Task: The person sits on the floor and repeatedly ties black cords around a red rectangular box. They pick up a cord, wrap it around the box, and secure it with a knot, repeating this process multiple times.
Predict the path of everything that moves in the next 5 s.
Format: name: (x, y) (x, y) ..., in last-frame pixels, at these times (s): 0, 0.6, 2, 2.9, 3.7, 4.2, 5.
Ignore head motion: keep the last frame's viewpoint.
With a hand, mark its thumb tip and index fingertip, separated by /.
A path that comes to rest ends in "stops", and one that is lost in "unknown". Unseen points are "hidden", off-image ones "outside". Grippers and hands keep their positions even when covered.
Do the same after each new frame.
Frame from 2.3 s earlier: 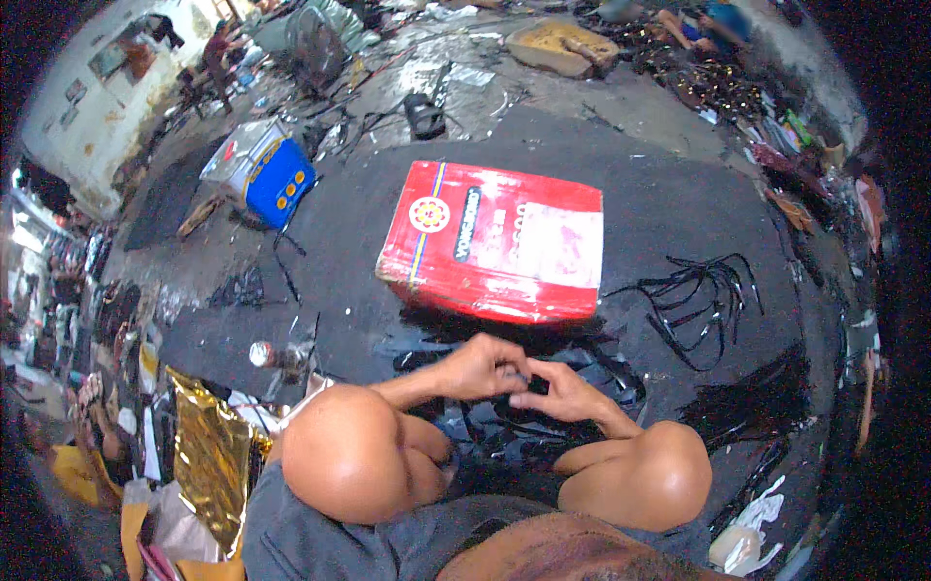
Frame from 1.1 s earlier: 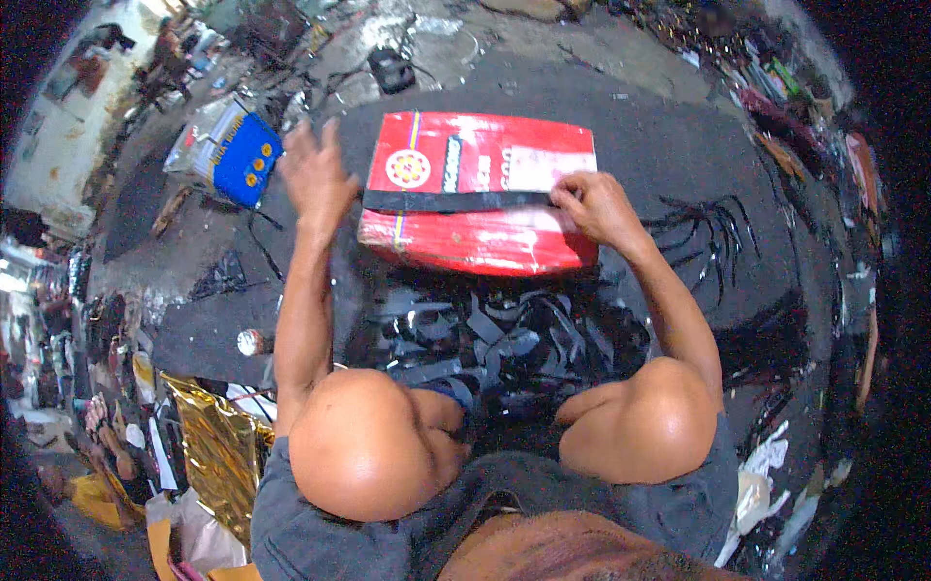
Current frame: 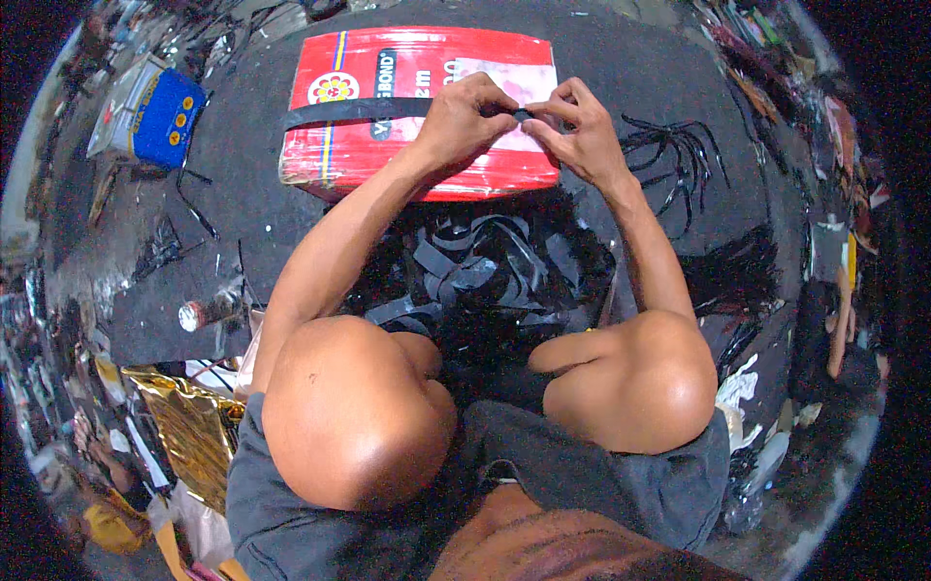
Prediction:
black strip: (400, 107) (397, 110) (416, 116) (443, 116) (555, 145) (571, 186) hidden
left hand: (511, 119)/(508, 110) (510, 109)/(501, 106) (543, 116)/(536, 112) (547, 117)/(543, 113) (538, 127)/(552, 119) (546, 146)/(563, 132) (480, 195)/(484, 165)
right hand: (531, 124)/(534, 111) (527, 116)/(536, 106) (557, 93)/(560, 99) (561, 92)/(559, 102) (563, 147)/(567, 157) (590, 168)/(596, 168) (488, 237)/(475, 165)

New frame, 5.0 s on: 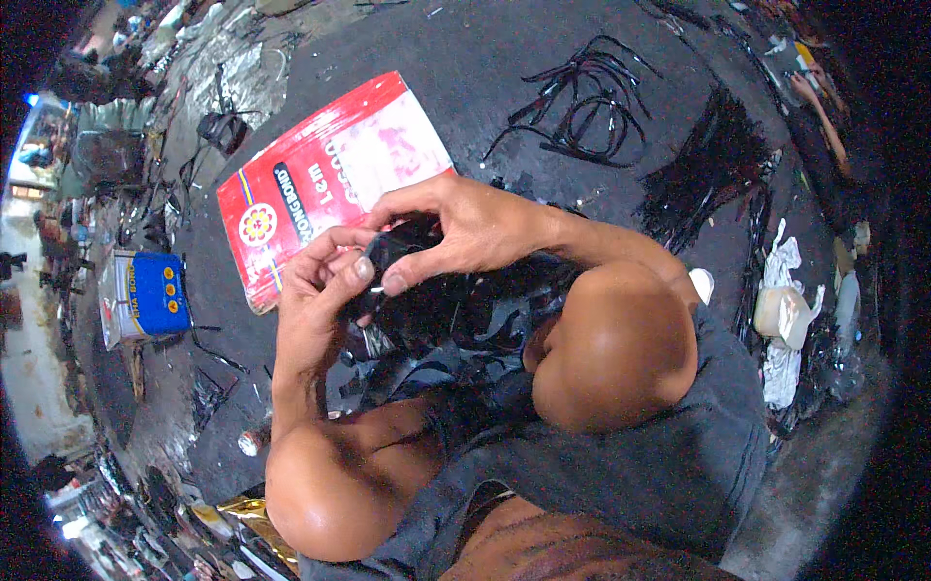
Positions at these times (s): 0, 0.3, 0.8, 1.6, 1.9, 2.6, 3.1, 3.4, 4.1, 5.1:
black strip: (390, 254) (390, 264) (396, 292) (410, 262) (403, 198) (564, 164) (476, 205) (388, 251) (314, 206) (329, 206)
left hand: (371, 266)/(372, 235) (378, 267)/(367, 218) (387, 271)/(389, 218) (399, 255)/(395, 215) (395, 227)/(411, 216) (449, 346)/(447, 341) (466, 305)/(424, 227) (418, 265)/(396, 226) (218, 272)/(211, 266) (402, 268)/(389, 241)
right hand: (394, 296)/(365, 239) (405, 263)/(373, 230) (404, 263)/(386, 246) (423, 228)/(411, 219) (418, 175)/(410, 158) (612, 13)/outside (483, 134)/(482, 117) (402, 263)/(398, 249) (409, 147)/(416, 144) (407, 108)/(404, 90)

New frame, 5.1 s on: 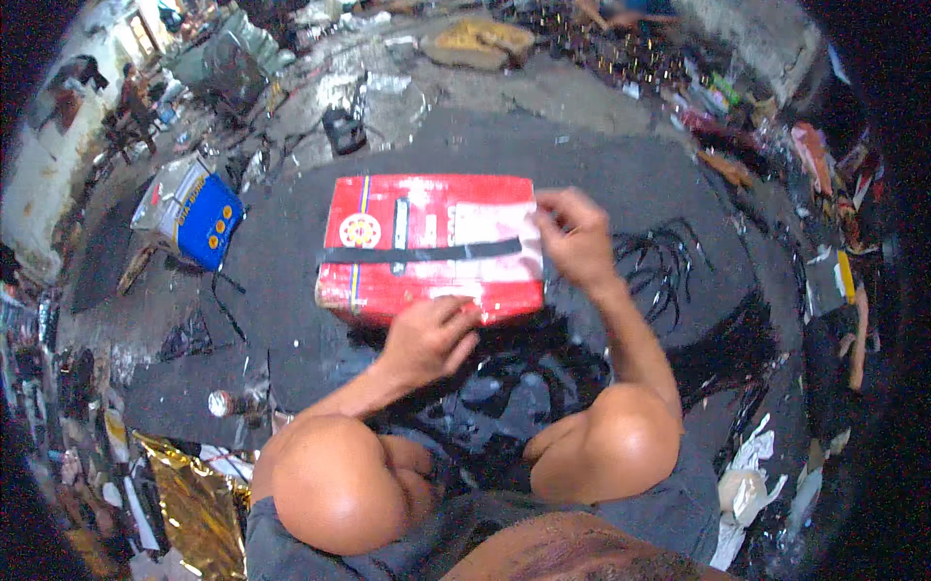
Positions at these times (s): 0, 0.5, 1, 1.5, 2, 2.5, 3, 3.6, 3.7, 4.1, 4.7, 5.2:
left hand: (464, 336)/(467, 309) (398, 411)/(433, 388) (472, 501)/(486, 489) (506, 480)/(522, 470) (517, 479)/(535, 470) (505, 468)/(525, 458) (491, 406)/(515, 389) (431, 295)/(452, 255) (432, 234)/(429, 191) (503, 252)/(502, 237) (504, 255)/(500, 245) (503, 248)/(497, 242)

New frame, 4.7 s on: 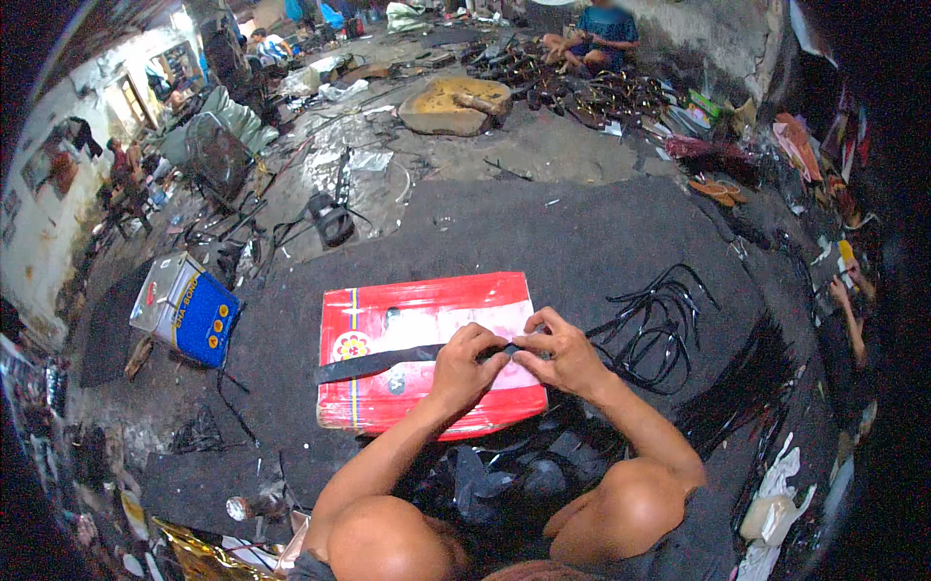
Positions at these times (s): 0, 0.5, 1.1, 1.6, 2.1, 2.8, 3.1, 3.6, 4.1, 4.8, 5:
black strip: (410, 354) (409, 353) (410, 355) (423, 360) (430, 356) (451, 350) (453, 350) (547, 341) (549, 352) hidden hidden
left hand: (504, 356)/(499, 345) (502, 350)/(496, 345) (505, 343)/(500, 342) (526, 343)/(520, 344) (526, 341)/(525, 340) (529, 340)/(527, 338) (527, 341)/(526, 338) (530, 339)/(529, 335) (524, 349)/(533, 338) (513, 487)/(508, 470) (527, 466)/(519, 469)
right hand: (521, 357)/(520, 344) (516, 353)/(518, 341) (516, 342)/(529, 328) (539, 334)/(545, 344) (538, 303)/(541, 306) (584, 318)/(583, 321) (538, 308)/(538, 313) (557, 337)/(559, 341) (559, 341)/(564, 344) (670, 285)/(672, 281) (549, 426)/(538, 393)

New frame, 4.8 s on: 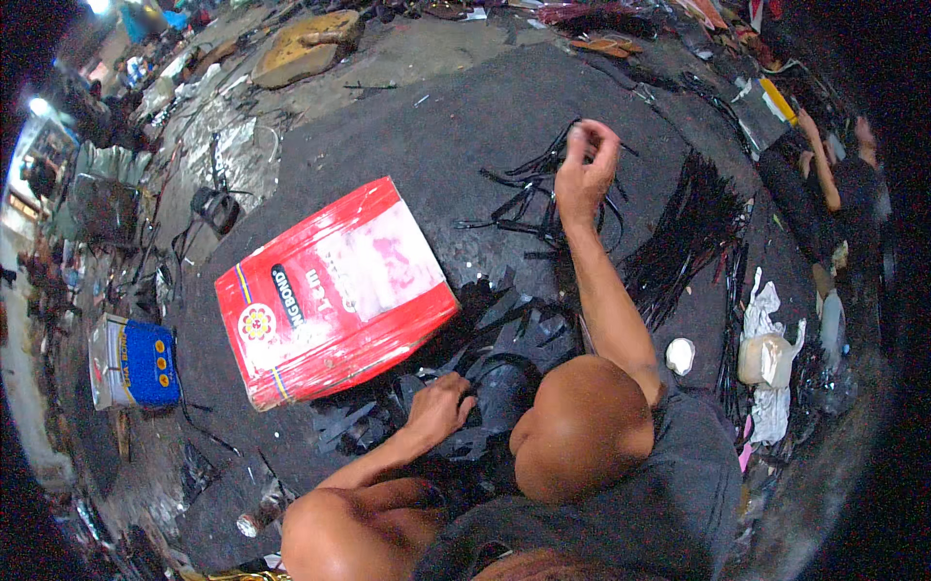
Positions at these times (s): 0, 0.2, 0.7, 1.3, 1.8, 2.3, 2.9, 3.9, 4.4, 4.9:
black strip: hidden (473, 384) (412, 373) (459, 244) (347, 294) (321, 309) (320, 307) (329, 299) (332, 295) (361, 287)
left hand: (479, 397)/(468, 380) (472, 374)/(467, 379) (427, 353)/(424, 360) (376, 381)/(367, 359) (260, 327)/(243, 282) (412, 262)/(404, 250) (410, 260)/(404, 254) (424, 245)/(419, 246) (426, 239)/(422, 241) (432, 238)/(429, 236)
right hand: (575, 136)/(577, 132) (462, 327)/(440, 293) (416, 361)/(410, 339) (615, 51)/(602, 42) (416, 254)/(406, 230) (426, 250)/(422, 237) (431, 257)/(426, 242) (438, 229)/(449, 237) (425, 195)/(438, 196) (480, 226)/(490, 224)

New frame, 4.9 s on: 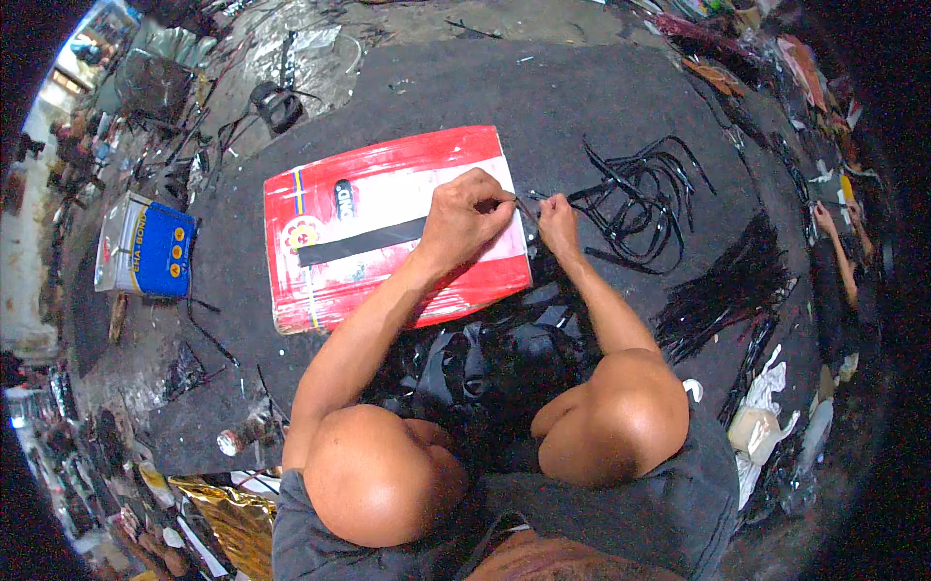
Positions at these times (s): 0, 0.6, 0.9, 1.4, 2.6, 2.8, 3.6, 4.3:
black strip: (407, 231) (412, 230) (527, 199) (529, 216) hidden hidden hidden hidden
black strip: hidden hidden hidden hidden (519, 280) (518, 284) (553, 286) (489, 241)
left hand: (506, 205)/(503, 202) (501, 206)/(500, 202) (502, 199)/(502, 195) (492, 224)/(509, 205) (501, 318)/(493, 303) (494, 348)/(486, 345) (523, 372)/(529, 363) (426, 326)/(428, 316)
right hand: (539, 201)/(547, 202) (519, 169)/(520, 175) (539, 198)/(543, 202) (544, 208)/(552, 209) (567, 253)/(558, 246) (587, 215)/(580, 198) (674, 138)/(685, 118) (602, 152)/(602, 120)

